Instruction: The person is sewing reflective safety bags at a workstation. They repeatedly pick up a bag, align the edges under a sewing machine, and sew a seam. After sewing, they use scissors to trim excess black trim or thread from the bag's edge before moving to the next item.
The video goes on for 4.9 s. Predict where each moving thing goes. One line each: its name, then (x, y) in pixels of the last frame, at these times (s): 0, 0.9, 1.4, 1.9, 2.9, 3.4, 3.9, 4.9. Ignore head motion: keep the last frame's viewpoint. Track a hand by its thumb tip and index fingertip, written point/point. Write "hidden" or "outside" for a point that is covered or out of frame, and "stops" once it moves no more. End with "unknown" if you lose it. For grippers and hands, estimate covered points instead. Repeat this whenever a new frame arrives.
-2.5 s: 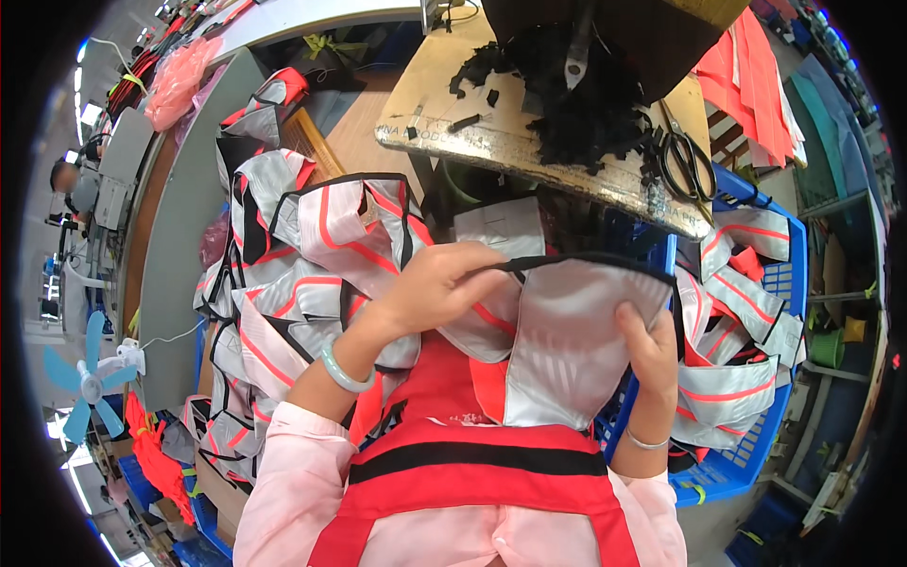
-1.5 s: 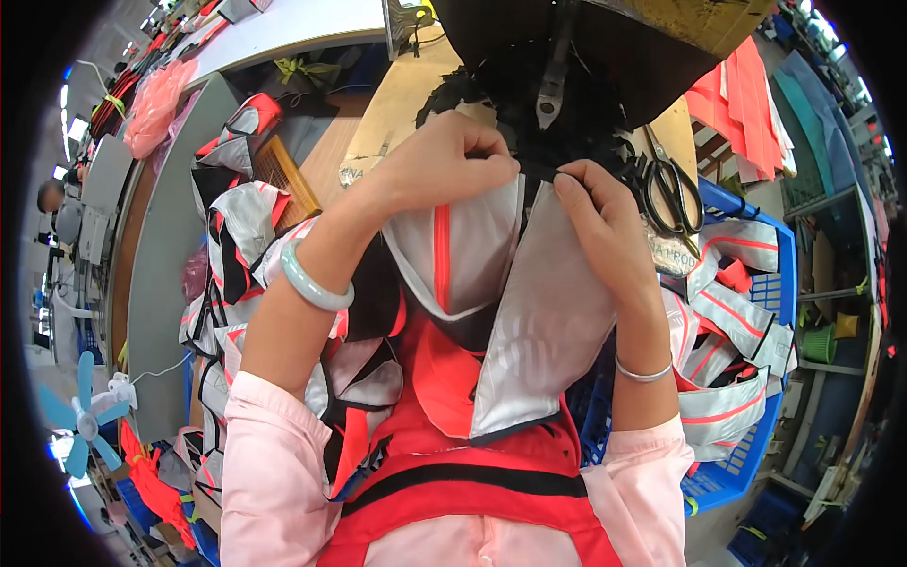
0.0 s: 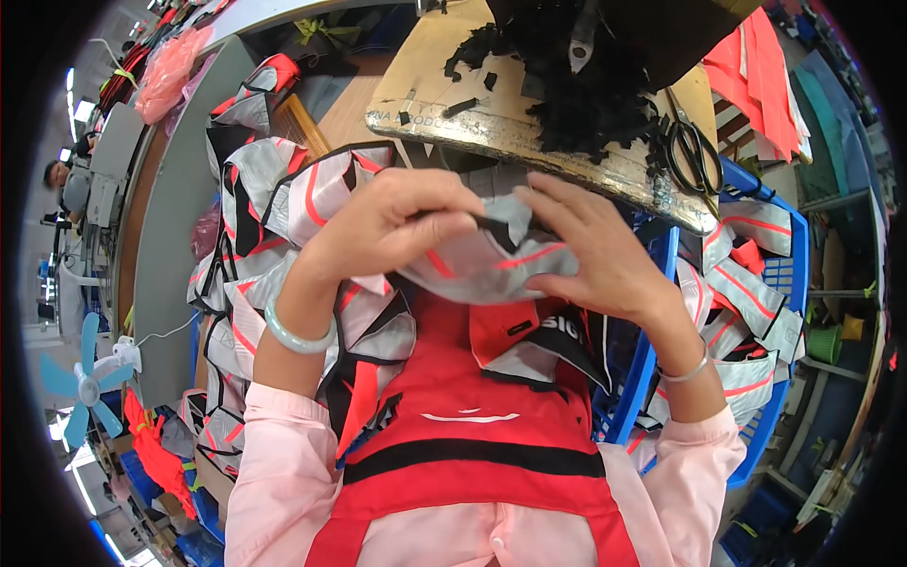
grey and neon-red fabric piece: (503, 283) (510, 245) (506, 226) (506, 207) (554, 264) (515, 329) (500, 318) (518, 390)
left hand: (466, 227)/(470, 217) (536, 149)/(536, 132) (539, 115)/(537, 109) (542, 97)/(541, 92) (531, 199)/(525, 180) (464, 312)/(484, 272) (417, 291)/(454, 261) (366, 299)/(378, 258)
right hand: (543, 268)/(533, 196) (601, 149)/(595, 144) (588, 107)/(583, 113) (587, 91)/(584, 91) (476, 263)/(466, 246) (503, 297)/(513, 286) (542, 292)/(559, 237) (487, 316)/(485, 300)

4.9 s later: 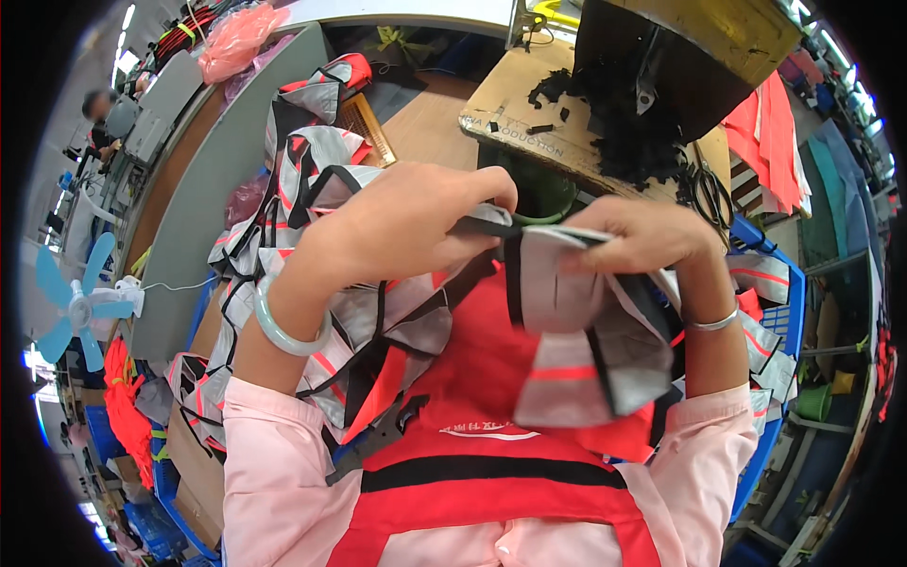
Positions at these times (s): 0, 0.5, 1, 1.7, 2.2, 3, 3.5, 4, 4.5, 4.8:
grey and neon-red fabric piece: (588, 340) (593, 343) (628, 317) (654, 238) (645, 222) (681, 289) (780, 305) (824, 313) hidden hidden
grey and neon-red fabric piece: hidden hidden (508, 293) (539, 182) (533, 167) (537, 181) (508, 281) (554, 297) (539, 280) (539, 277)
left hand: (466, 248)/(487, 214) (488, 276)/(478, 275) (534, 299)/(547, 283) (603, 139)/(585, 133) (604, 120)/(586, 119) (592, 150)/(592, 152) (547, 330)/(573, 319) (569, 352)/(592, 346) (583, 331)/(595, 316) (563, 335)/(581, 295)
right hand: (570, 272)/(561, 268) (563, 342)/(572, 241) (624, 335)/(617, 323) (667, 165)/(661, 177) (659, 141)/(656, 147) (748, 287)/(742, 279) unknown

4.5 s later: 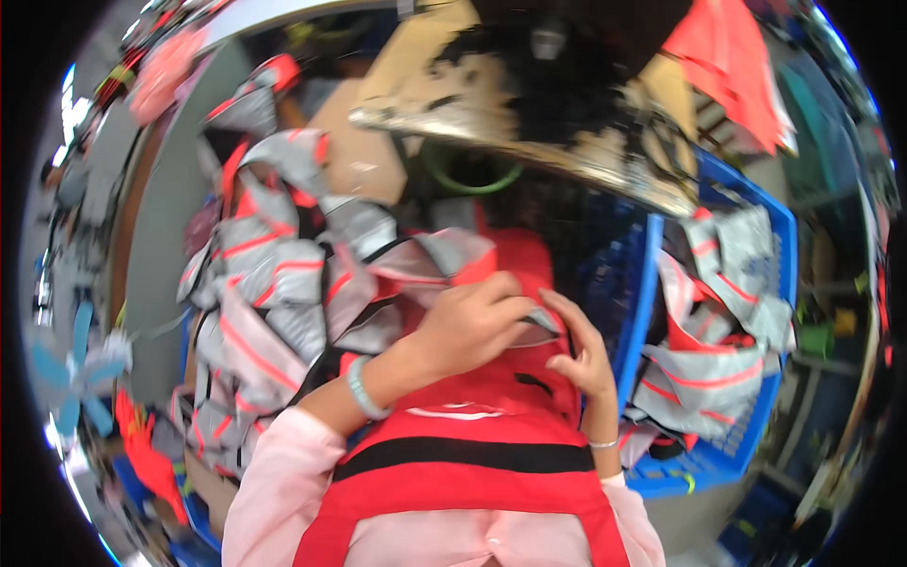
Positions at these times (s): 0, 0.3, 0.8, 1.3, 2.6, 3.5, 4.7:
grey and neon-red fabric piece: (461, 276) (465, 270) (503, 306) (602, 286) (520, 288) (516, 285) (521, 147)
grey and neon-red fabric piece: hidden (337, 241) (405, 247) (386, 280) (410, 327) (410, 327) (409, 221)
left hand: (520, 326)/(530, 309) (491, 338)/(500, 295) (348, 212)/(346, 184) (241, 306)/(245, 295) (504, 250)/(507, 242) (511, 218)/(514, 217) (522, 70)/(515, 70)
right hand: (540, 369)/(546, 301) (514, 325)/(514, 302) (558, 387)/(560, 365) (625, 324)/(629, 307) (559, 273)/(586, 222) (565, 224)/(565, 212) (562, 81)/(553, 91)

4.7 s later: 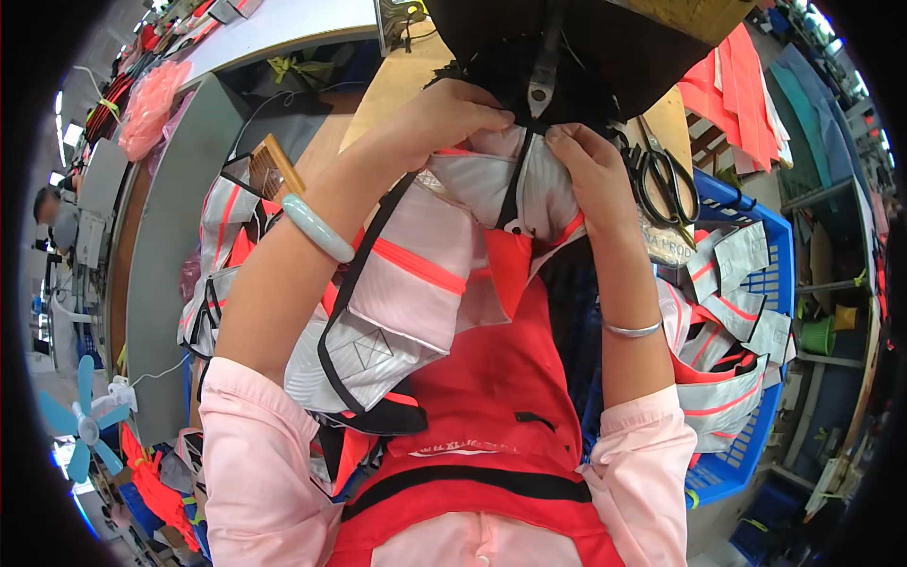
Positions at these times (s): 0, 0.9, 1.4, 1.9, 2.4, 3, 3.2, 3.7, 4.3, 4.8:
black-handled scissors: (662, 181) (662, 181) (662, 181) (662, 181) (656, 168) (554, 362) (545, 358) (552, 346) (672, 193) (672, 193)
grey and neon-red fabric piece: (510, 206) (469, 253) (456, 362) (488, 378) (489, 378) (486, 394) (487, 399) (491, 394) (493, 313) (497, 263)
grey and neon-red fabric piece: (397, 298) (405, 335) (392, 412) (392, 412) (392, 412) (392, 412) (392, 412) (392, 412) (401, 375) (403, 301)
left hand: (508, 120)/(500, 117) (474, 183)/(478, 178) (440, 238)/(448, 217) (508, 274)/(519, 253) (506, 281)/(515, 262) (515, 303)/(520, 289) (514, 309)/(524, 298) (519, 293)/(522, 283) (468, 192)/(477, 174) (500, 124)/(502, 119)
right hand: (552, 131)/(542, 140) (533, 291)/(530, 274) (478, 373)/(513, 312) (552, 305)/(559, 285) (663, 190)/(679, 183) (521, 415)/(564, 344) (508, 412)/(559, 340) (537, 368)/(563, 348) (558, 224)/(571, 179) (503, 183)/(509, 192)

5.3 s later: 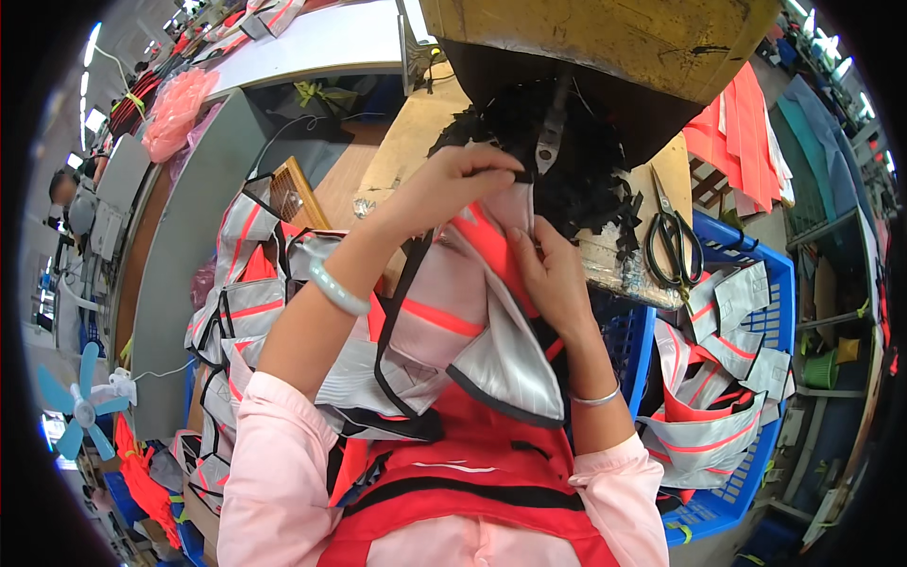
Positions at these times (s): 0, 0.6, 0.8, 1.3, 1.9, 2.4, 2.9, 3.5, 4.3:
grey and neon-red fabric piece: (503, 298) (544, 389) (560, 409) (554, 447) (539, 365) (540, 348) (543, 347) (558, 373) (635, 406)
grey and neon-red fabric piece: (422, 326) (436, 415) (484, 424) (474, 447) (460, 305) (461, 256) (465, 254) (474, 280) (492, 392)
left hand: (500, 181)/(510, 171) (496, 379)/(495, 322) (510, 401)/(517, 375) (509, 418)/(516, 387) (504, 273)/(486, 219) (509, 211)/(497, 179) (509, 201)/(493, 170) (495, 242)/(494, 219) (547, 346)/(569, 321)
right hand: (515, 233)/(519, 234) (582, 343)/(572, 331) (612, 369)/(613, 349) (564, 390)/(562, 374) (568, 247)/(569, 239) (565, 198)/(565, 203) (567, 189)/(562, 195) (626, 273)/(626, 275) (538, 361)/(542, 351)

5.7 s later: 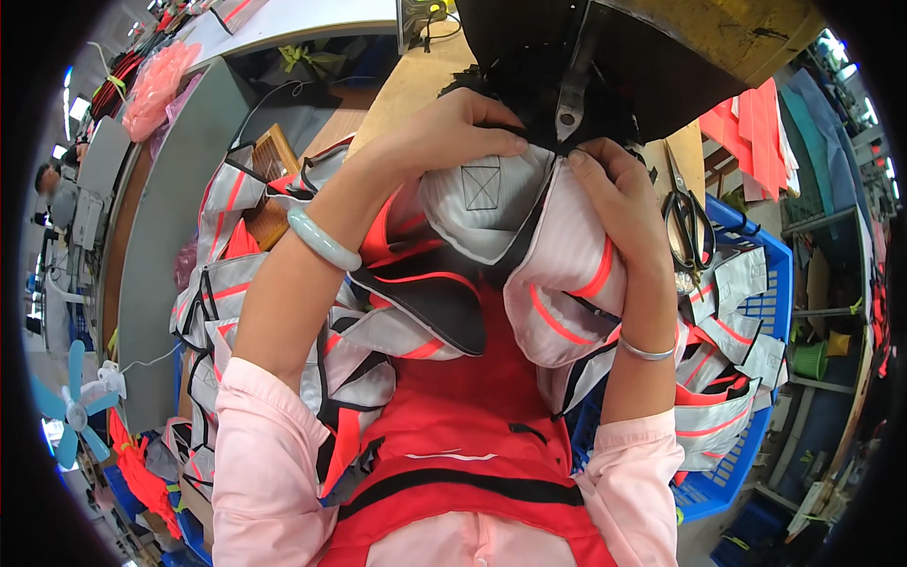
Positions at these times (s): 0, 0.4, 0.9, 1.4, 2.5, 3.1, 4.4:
grey and neon-red fabric piece: (546, 248) (549, 240) (532, 347) (545, 413) (546, 386) (583, 421) (563, 350)
grey and neon-red fabric piece: hidden hidden hidden (416, 319) (376, 368) (415, 351) (440, 268)
left hand: (520, 151)/(516, 137) (512, 136)/(509, 121) (545, 315)/(543, 298) (504, 347)/(509, 333) (464, 472)/(457, 454) (510, 380)/(535, 357) (527, 197)/(522, 195)
right hand: (578, 160)/(570, 159) (584, 147)/(579, 147) (512, 422)/(501, 375) (521, 353)/(524, 348) (473, 433)/(485, 423) (512, 556)/(486, 523) (588, 215)/(589, 220)

